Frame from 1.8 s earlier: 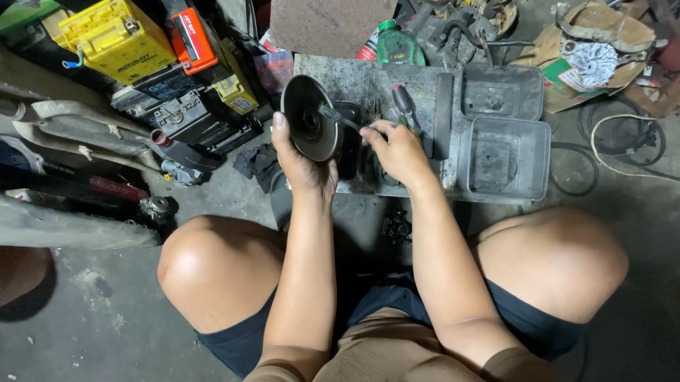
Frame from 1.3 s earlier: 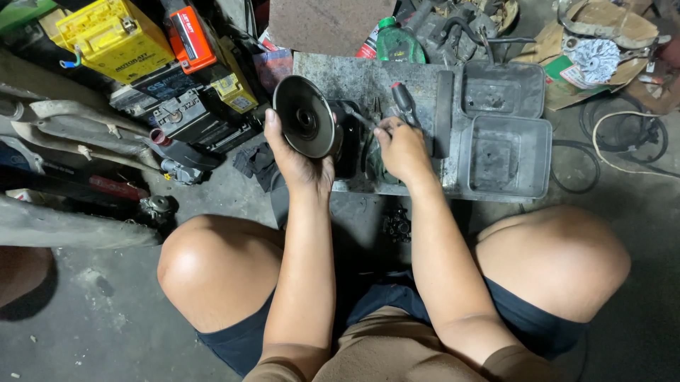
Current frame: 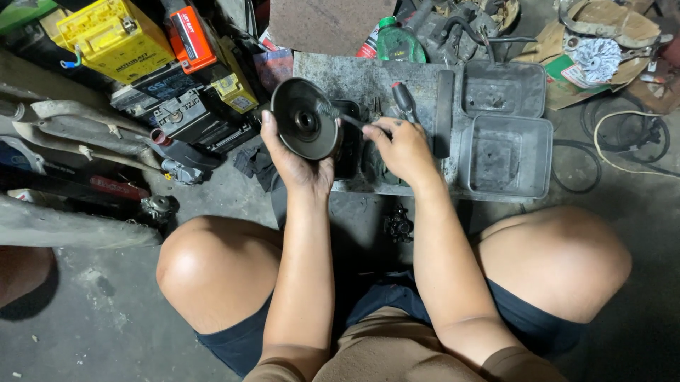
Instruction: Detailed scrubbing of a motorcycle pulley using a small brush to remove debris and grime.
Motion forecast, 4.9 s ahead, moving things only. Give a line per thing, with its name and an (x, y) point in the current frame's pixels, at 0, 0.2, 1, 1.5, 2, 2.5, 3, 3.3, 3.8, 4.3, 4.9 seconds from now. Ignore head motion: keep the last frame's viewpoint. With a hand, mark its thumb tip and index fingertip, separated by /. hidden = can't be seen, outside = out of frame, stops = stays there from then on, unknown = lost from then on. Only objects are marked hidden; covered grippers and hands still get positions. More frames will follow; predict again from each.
small dark scrubbing brush: (355, 122) (354, 119) (353, 114) (353, 131) (342, 139) (344, 128) (351, 126) (349, 117) (354, 121) (351, 124) (340, 146)
left hand: (260, 112)/(287, 102) (267, 110)/(293, 101) (275, 102)/(301, 99) (259, 115)/(280, 102) (259, 128)/(268, 109) (266, 128)/(274, 107) (256, 126)/(277, 101) (258, 125)/(280, 103) (260, 122)/(284, 101) (258, 121)/(283, 100) (248, 126)/(267, 104)
right hand: (369, 127)/(368, 135) (366, 130)/(367, 140) (366, 122)/(367, 125) (371, 140)/(369, 150) (358, 149)/(355, 164) (361, 135)/(358, 144) (366, 135)/(361, 141) (361, 125)/(360, 127) (368, 132)/(364, 134) (365, 134)/(361, 140) (358, 154)/(362, 170)

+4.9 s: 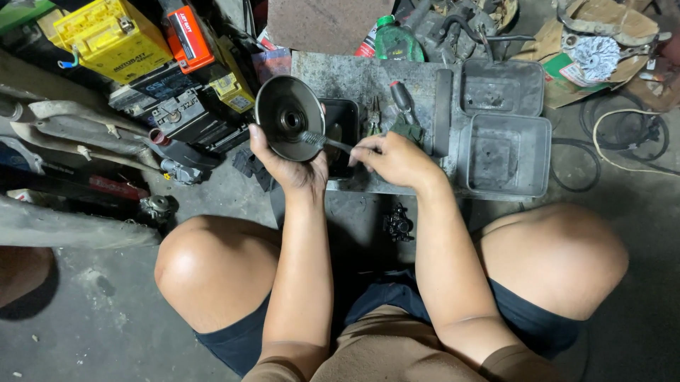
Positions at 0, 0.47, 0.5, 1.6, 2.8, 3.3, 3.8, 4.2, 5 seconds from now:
small dark scrubbing brush: (339, 145) (346, 121) (346, 121) (344, 138) (361, 135) (331, 149) (340, 145) (335, 153) (331, 159)
left hand: (247, 126)/(266, 104) (268, 126)/(276, 114) (268, 125)/(275, 114) (258, 124)/(267, 108) (244, 129)/(269, 105) (234, 136)/(268, 104) (233, 133)/(265, 105) (235, 132)/(268, 105) (244, 128)/(273, 106)
right hand: (357, 153)/(362, 169) (359, 130)/(360, 129) (359, 129)/(360, 128) (362, 147)/(357, 154) (367, 140)/(365, 138) (356, 156)/(351, 154) (363, 152)/(359, 152) (359, 160)/(353, 162) (352, 165)/(349, 170)

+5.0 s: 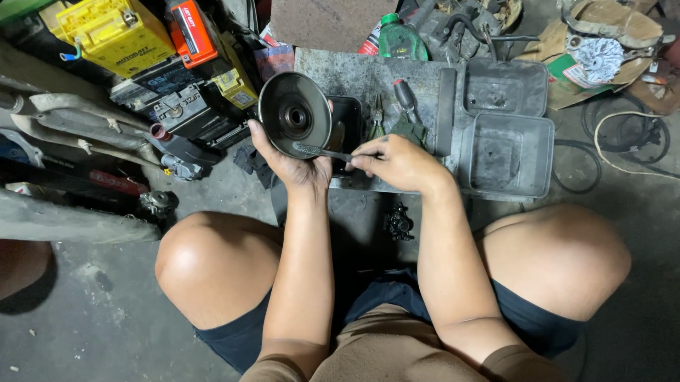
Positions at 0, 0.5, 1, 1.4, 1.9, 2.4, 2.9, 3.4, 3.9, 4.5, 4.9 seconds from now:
round metal pulley: (295, 116) (299, 114) (300, 115) (303, 116) (303, 115) (304, 115) (305, 116) (300, 116) (297, 115) (302, 112) (314, 115)
small dark scrubbing brush: (335, 155) (342, 125) (342, 129) (341, 123) (342, 132) (342, 119) (339, 134) (351, 122) (359, 110) (361, 133) (365, 130)
left hand: (247, 121)/(277, 100) (248, 119)/(280, 96) (249, 121)/(282, 97) (252, 120)/(285, 96) (251, 121)/(284, 96) (255, 119)/(286, 95) (258, 121)/(284, 97) (253, 120)/(281, 97) (248, 118)/(275, 98) (305, 119)/(266, 105) (335, 126)/(277, 99)
right hand: (355, 161)/(352, 166) (363, 131)/(359, 134) (363, 135)/(359, 138) (364, 129)/(360, 132) (368, 140)/(361, 143) (366, 132)/(359, 136) (365, 139)/(359, 142) (375, 131)/(371, 131) (376, 124)/(373, 128) (374, 146)/(367, 135) (379, 144)/(374, 137)

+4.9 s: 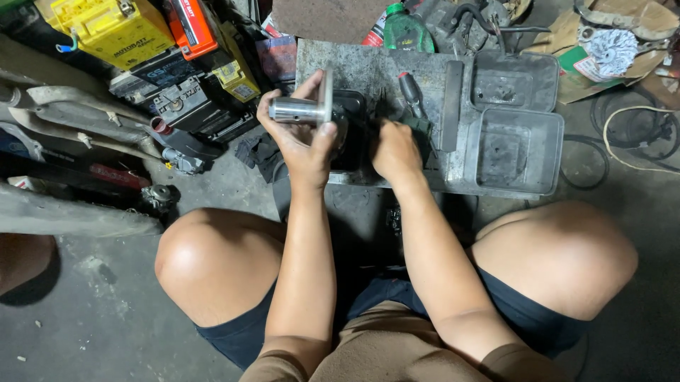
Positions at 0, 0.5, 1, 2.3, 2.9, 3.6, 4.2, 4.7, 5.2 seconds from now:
round metal pulley: (314, 109) (285, 107) (293, 106) (310, 106) (314, 109) (318, 112) (319, 112) (314, 111) (310, 106)
small dark scrubbing brush: (368, 124) (331, 131) (347, 115) (324, 133) (329, 146) (327, 139) (337, 106) (383, 81) (370, 126)
left hand: (337, 121)/(277, 92) (250, 124)/(259, 93) (252, 112)/(269, 93) (260, 106)/(290, 86) (256, 103)/(300, 83) (259, 96)/(309, 84) (267, 102)/(307, 87) (259, 108)/(298, 92) (262, 96)/(300, 88)
right hand: (381, 138)/(376, 131) (357, 142)/(351, 152) (359, 126)/(358, 125) (346, 143)/(342, 149) (348, 153)/(351, 168) (344, 143)/(350, 157) (354, 120)/(357, 139) (397, 103)/(394, 114) (377, 135)/(379, 134)

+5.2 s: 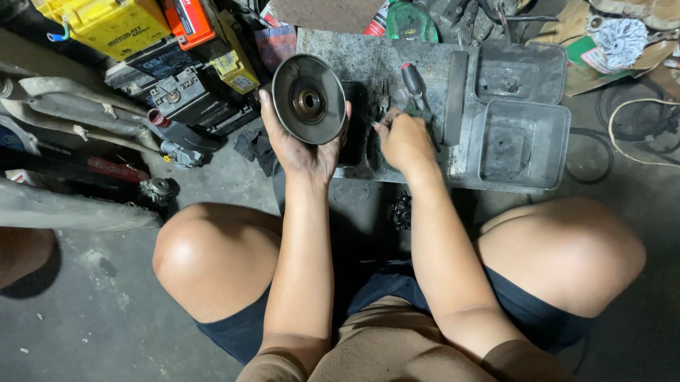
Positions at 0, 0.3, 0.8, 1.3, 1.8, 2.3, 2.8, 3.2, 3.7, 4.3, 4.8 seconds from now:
round metal pulley: (309, 100) (305, 100) (298, 99) (301, 100) (316, 103) (329, 105) (329, 104) (330, 104) (331, 101) (333, 105) (338, 108)
small dark scrubbing brush: (371, 120) (366, 126) (373, 97) (358, 113) (362, 106) (363, 104) (360, 97) (348, 119) (356, 91) (347, 108) (353, 104)
left hand: (259, 89)/(299, 81) (252, 97)/(295, 83) (244, 101)/(283, 83) (251, 99)/(287, 83) (264, 88)/(308, 81) (283, 83)/(328, 84) (284, 85)/(322, 83) (283, 82)/(323, 78) (285, 84)/(327, 77) (291, 83)/(330, 82) (294, 82)/(335, 85)
right hand: (378, 129)/(380, 129) (374, 128)/(374, 128) (392, 108)/(388, 114) (382, 120)/(380, 127) (388, 114)/(385, 121) (390, 109)/(387, 117) (385, 107)/(380, 119) (373, 123)/(370, 130) (371, 105)/(372, 115) (370, 110)/(372, 112) (372, 111)/(383, 106)

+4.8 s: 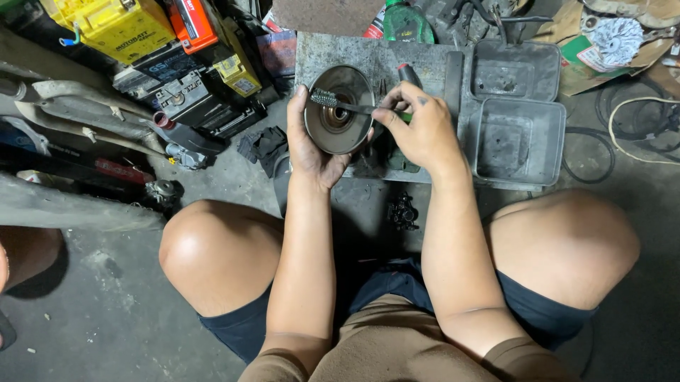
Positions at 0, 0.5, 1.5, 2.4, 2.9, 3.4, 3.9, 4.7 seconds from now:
round metal pulley: (339, 110) (320, 102) (306, 100) (299, 103) (301, 101) (316, 104) (321, 105) (308, 104)
small dark scrubbing brush: (354, 107) (369, 95) (375, 94) (355, 95) (353, 113) (353, 102) (352, 101) (359, 99)
left hand: (295, 86)/(336, 89) (272, 87)/(315, 83) (262, 82)/(297, 80) (249, 89)/(287, 87) (253, 97)/(287, 86) (267, 92)/(305, 84) (274, 89)/(313, 81) (261, 89)/(299, 87)
right hand: (372, 113)/(383, 109) (388, 108)/(396, 114) (392, 110)/(400, 115) (374, 107)/(372, 117) (377, 122)/(374, 139) (376, 109)/(376, 118) (375, 105)/(376, 110) (379, 105)/(381, 111)

